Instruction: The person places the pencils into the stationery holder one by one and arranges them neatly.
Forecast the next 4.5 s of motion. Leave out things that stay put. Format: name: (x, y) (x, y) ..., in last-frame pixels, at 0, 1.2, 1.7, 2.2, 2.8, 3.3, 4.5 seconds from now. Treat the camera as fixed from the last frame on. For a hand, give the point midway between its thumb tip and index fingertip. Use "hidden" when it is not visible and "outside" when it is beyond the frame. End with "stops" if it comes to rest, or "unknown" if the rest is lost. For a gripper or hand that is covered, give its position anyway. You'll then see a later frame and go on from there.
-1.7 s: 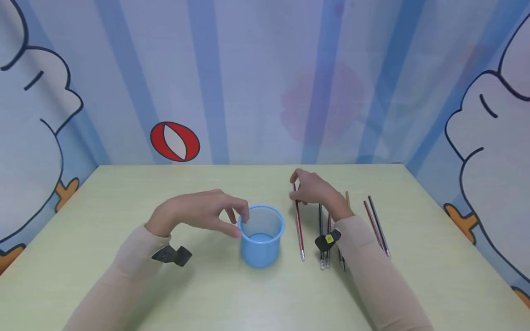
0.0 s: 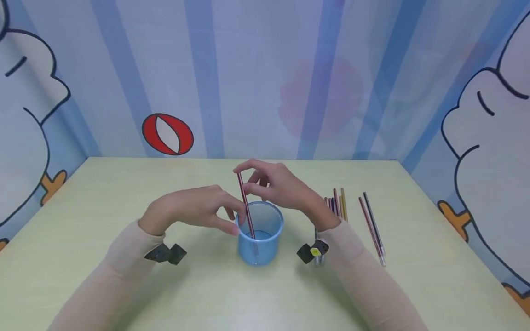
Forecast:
dark blue striped pencil: hidden (313, 233) (308, 227) (302, 186) (291, 177) (262, 213) (261, 215)
right hand: (241, 180) (305, 197) (296, 185) (305, 146) (302, 135) (260, 170) (258, 170)

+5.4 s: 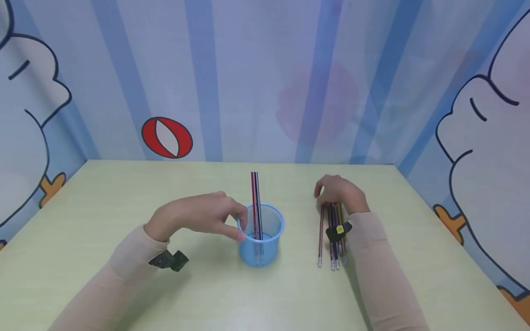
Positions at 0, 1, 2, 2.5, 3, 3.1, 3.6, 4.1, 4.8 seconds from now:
red striped pencil: (321, 234) (301, 227) (286, 186) (266, 216) stops
right hand: (312, 197) (284, 187) (295, 149) (263, 177) (259, 177) (259, 176) (286, 175) (317, 191) (307, 202)

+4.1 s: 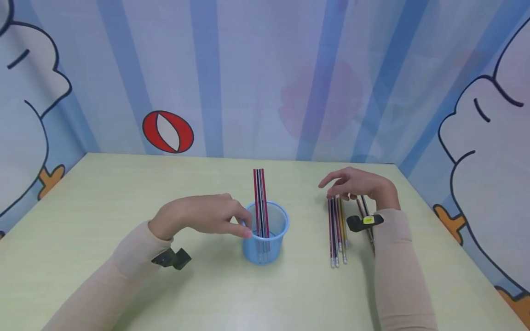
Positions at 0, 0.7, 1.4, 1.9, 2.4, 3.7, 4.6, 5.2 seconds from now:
red striped pencil: (330, 233) (325, 235) (315, 229) (306, 201) (299, 176) (270, 211) stops
right hand: (318, 188) (308, 200) (292, 192) (302, 161) (316, 139) (284, 165) (322, 191) (315, 199)

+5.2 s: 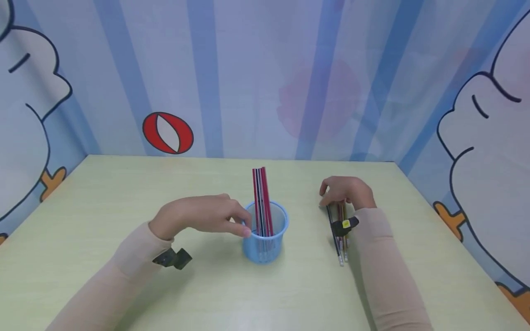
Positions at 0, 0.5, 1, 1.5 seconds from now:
dark blue striped pencil: (334, 234) (328, 234) (323, 229) (312, 181)
right hand: (315, 198) (305, 200) (302, 190) (320, 141)

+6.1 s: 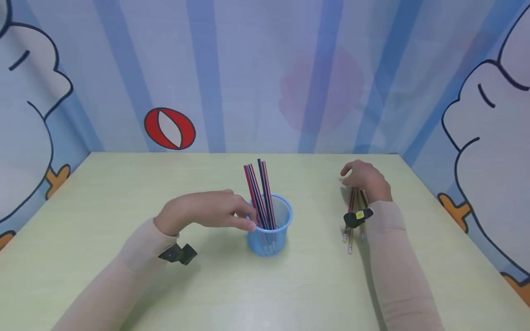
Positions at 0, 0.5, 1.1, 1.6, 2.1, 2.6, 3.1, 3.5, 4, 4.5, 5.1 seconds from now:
red striped pencil: hidden (344, 212) (332, 190) (324, 154) (285, 176) (269, 202) stops
yellow pencil: (351, 222) (351, 222) (351, 222) (351, 222) (351, 222) (351, 222) (351, 222) (351, 222) (351, 222) (352, 223) (333, 219)
right hand: (335, 178) (336, 183) (328, 152) (340, 115) (291, 136) (262, 164) (267, 162) (303, 154) (336, 169) (343, 189) (330, 186)

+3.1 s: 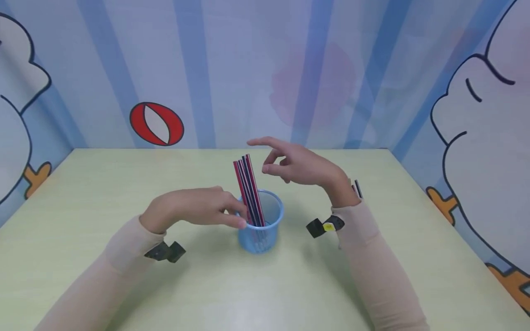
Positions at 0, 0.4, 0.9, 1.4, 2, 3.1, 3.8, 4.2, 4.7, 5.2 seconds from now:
yellow pencil: (342, 217) (342, 217) (342, 217) (342, 219) (324, 214) (306, 151) (274, 180) (262, 196) (259, 198) (259, 198)
right hand: (256, 158) (293, 150) (327, 165) (334, 184) (321, 181) (324, 113) (273, 142) (256, 163) (268, 169) (302, 168)

